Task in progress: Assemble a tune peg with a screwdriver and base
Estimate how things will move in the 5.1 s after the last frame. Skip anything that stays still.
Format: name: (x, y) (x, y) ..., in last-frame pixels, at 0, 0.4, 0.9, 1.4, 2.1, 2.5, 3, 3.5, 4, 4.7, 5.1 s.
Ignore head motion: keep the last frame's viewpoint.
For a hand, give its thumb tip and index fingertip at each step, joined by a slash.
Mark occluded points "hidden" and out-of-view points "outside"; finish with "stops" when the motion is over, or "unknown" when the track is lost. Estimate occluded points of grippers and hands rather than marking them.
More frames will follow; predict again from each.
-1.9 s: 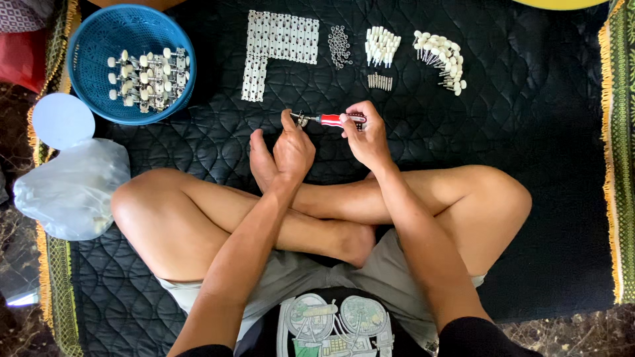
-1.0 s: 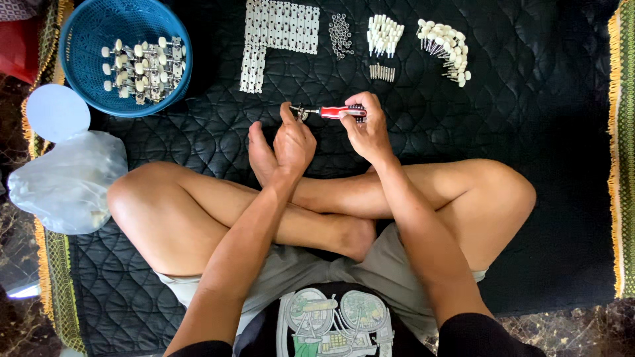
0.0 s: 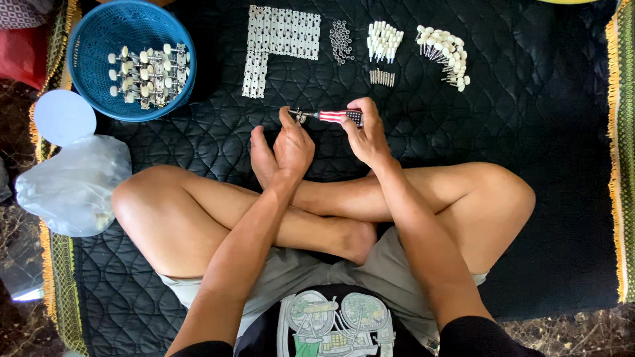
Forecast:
left hand: (300, 125)/(283, 106) (300, 124)/(282, 107) (293, 127)/(281, 110) (299, 126)/(287, 108) (297, 130)/(283, 110) (286, 132)/(285, 107) (257, 134)/(286, 107) stops
right hand: (344, 117)/(351, 105) (343, 115)/(348, 107) (343, 120)/(352, 105) (342, 115)/(350, 104) (340, 116)/(348, 110) (341, 114)/(341, 117) (336, 121)/(343, 110) (336, 124)/(346, 107) (336, 128)/(344, 108) (339, 119)/(343, 116) (331, 124)/(336, 116)

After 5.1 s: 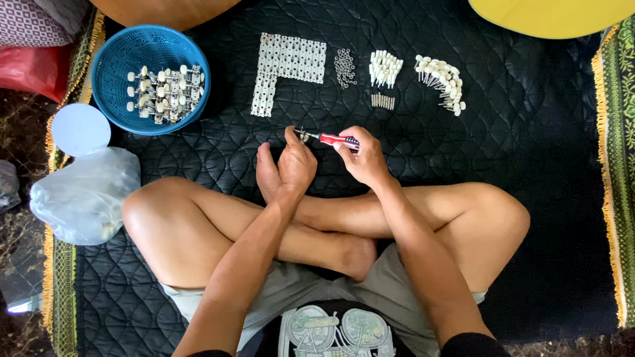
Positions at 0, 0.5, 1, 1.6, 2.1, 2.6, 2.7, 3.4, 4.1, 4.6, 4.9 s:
left hand: (261, 149)/(291, 134) (258, 147)/(294, 130) (263, 146)/(294, 128) (258, 152)/(295, 131) (261, 149)/(295, 130) (264, 148)/(294, 131) (264, 147)/(293, 131) (305, 147)/(292, 129) stops

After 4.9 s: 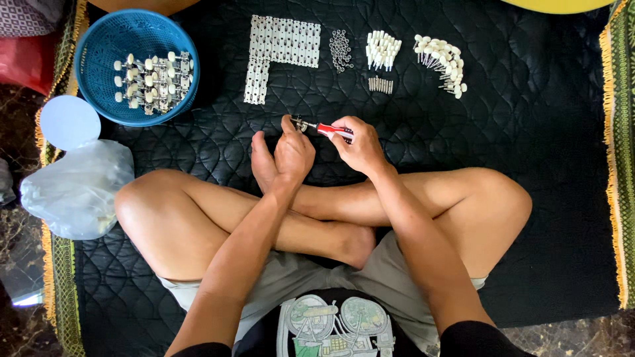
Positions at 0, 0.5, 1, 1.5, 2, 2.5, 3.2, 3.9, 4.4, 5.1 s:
left hand: (300, 136)/(285, 119) (300, 136)/(286, 120) (299, 136)/(286, 121) (296, 139)/(285, 125) (298, 140)/(287, 126) (298, 139)/(289, 126) (299, 139)/(291, 127) (296, 139)/(289, 128) (300, 131)/(294, 119) (298, 125)/(301, 110)
right hand: (332, 135)/(331, 126) (330, 135)/(331, 125) (331, 135)/(331, 126) (331, 135)/(330, 127) (331, 137)/(331, 127) (331, 136)/(332, 126) (331, 136)/(332, 126) (331, 135)/(330, 126) (329, 134)/(328, 128) (334, 151)/(337, 136)

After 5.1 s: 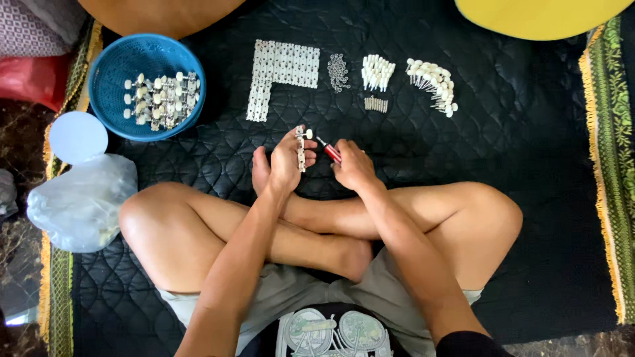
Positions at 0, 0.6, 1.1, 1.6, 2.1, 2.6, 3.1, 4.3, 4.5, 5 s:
metal tuner base plate with a white peg: (301, 149) (305, 146) (304, 144) (304, 139) (303, 138) (318, 141) (320, 139) (314, 146) stops
tuning peg with white knob: hidden hidden hidden hidden (442, 101) (341, 140) (326, 143) (319, 152) stops
left hand: (299, 140)/(302, 127) (307, 139)/(311, 137) (308, 143)/(310, 136) (306, 138)/(308, 134) (304, 143)/(308, 134) (316, 147)/(322, 139) (318, 147)/(325, 141) (306, 149)/(313, 149) (308, 150)/(314, 148) (309, 146)/(319, 145)
right hand: (334, 165)/(336, 151) (458, 90)/(452, 84) (442, 107)/(446, 99) (442, 108)/(441, 105) (449, 96)/(450, 95) (344, 143)/(340, 136) (329, 144)/(324, 137) (320, 156)/(315, 151) stops

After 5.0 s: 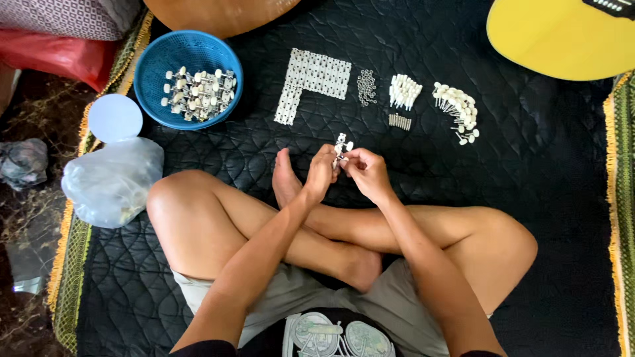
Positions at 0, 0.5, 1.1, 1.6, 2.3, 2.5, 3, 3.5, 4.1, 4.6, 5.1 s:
right hand: (342, 163)/(342, 156) (349, 156)/(343, 151) (344, 160)/(338, 157) (343, 162)/(337, 157) (349, 159)/(337, 155) (350, 159)/(338, 157) (348, 159)/(336, 155) (352, 159)/(344, 148) (355, 155)/(353, 152) stops

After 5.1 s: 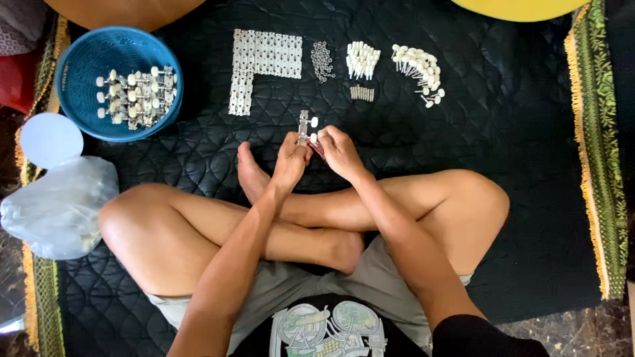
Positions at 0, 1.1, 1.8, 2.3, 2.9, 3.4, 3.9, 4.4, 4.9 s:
metal tuner base plate with a white peg: (303, 131) (305, 134) (307, 133) (314, 140) (315, 140) (312, 139) stops
small metal post: hidden (371, 94) (364, 114) (325, 133) hidden hidden hidden hidden hidden
left hand: (304, 145)/(310, 148) (308, 137)/(315, 133) (312, 138)/(315, 128) (317, 145)/(313, 132) (321, 146)/(321, 137) (319, 146)/(320, 138) (317, 138)/(314, 131) (315, 137)/(313, 130) (316, 142)/(314, 135)
right hand: (320, 136)/(318, 143) (375, 101)/(372, 84) (370, 117)/(361, 110) (319, 139)/(315, 140) (317, 143)/(311, 142) (336, 114)/(326, 115) (340, 76)/(335, 73) (339, 80)/(341, 80) (321, 136)/(320, 132)

